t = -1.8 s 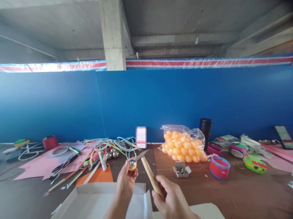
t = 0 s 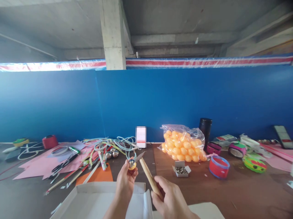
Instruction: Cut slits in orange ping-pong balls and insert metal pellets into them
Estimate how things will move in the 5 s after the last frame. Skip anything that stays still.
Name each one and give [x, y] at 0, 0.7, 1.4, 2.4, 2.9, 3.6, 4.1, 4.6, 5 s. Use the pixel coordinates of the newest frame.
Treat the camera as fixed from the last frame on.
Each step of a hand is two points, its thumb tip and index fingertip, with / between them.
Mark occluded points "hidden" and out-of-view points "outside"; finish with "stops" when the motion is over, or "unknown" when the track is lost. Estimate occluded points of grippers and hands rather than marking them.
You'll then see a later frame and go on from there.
wooden-handled hammer: [149, 176] [150, 175] [150, 175] [149, 175] [148, 177] [167, 184] [168, 191] stops
orange ping-pong ball studded with metal tacks: [132, 164] [133, 164] [133, 164] [132, 165] [133, 165] [137, 166] [140, 169] [146, 172] [146, 172]
left hand: [129, 162]/[132, 159] [130, 162]/[133, 159] [129, 162]/[133, 159] [129, 162]/[133, 159] [130, 162]/[133, 159] [134, 163]/[138, 159] [138, 165]/[141, 162] [143, 167]/[148, 165] [143, 166]/[147, 164]
right hand: [158, 193]/[154, 186] [158, 192]/[154, 185] [158, 191]/[155, 185] [157, 192]/[153, 186] [157, 192]/[154, 187] [166, 185]/[164, 187] [167, 174]/[168, 182] [183, 166]/[182, 168] [183, 168]/[182, 171]

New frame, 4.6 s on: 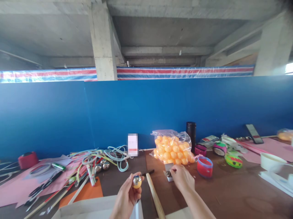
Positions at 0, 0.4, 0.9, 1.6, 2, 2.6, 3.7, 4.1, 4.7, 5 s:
small metal tack: hidden hidden hidden [152, 174] [150, 178] [145, 181] stops
left hand: [134, 176]/[139, 173] [134, 175]/[138, 173] [134, 175]/[139, 173] [137, 178]/[143, 173] [136, 180]/[141, 172] [138, 182]/[143, 174] [141, 181]/[144, 177] stops
right hand: [173, 169]/[173, 172] [174, 172]/[173, 175] [167, 166]/[167, 169] [155, 171]/[156, 176] [153, 174]/[153, 181] [148, 181]/[147, 184] stops

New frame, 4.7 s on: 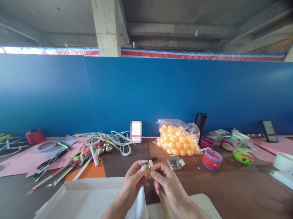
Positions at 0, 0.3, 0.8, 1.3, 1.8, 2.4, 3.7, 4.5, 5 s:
wooden-handled hammer: [162, 195] [162, 195] [162, 195] [162, 195] [162, 195] [162, 195] [150, 166] [149, 167] [149, 168]
orange ping-pong ball studded with metal tacks: [146, 170] [146, 170] [146, 169] [146, 169] [146, 170] [146, 168] [130, 159] stops
left hand: [145, 167]/[148, 165] [145, 167]/[148, 165] [145, 167]/[147, 165] [146, 168]/[148, 167] [147, 169]/[148, 167] [145, 166]/[147, 164] [128, 158]/[128, 158] stops
right hand: [153, 170]/[153, 172] [152, 169]/[152, 172] [152, 170]/[152, 173] [152, 170]/[152, 175] [151, 170]/[153, 175] [155, 166]/[155, 171] [152, 182]/[154, 180] [154, 183]/[154, 180] [154, 184]/[154, 180]

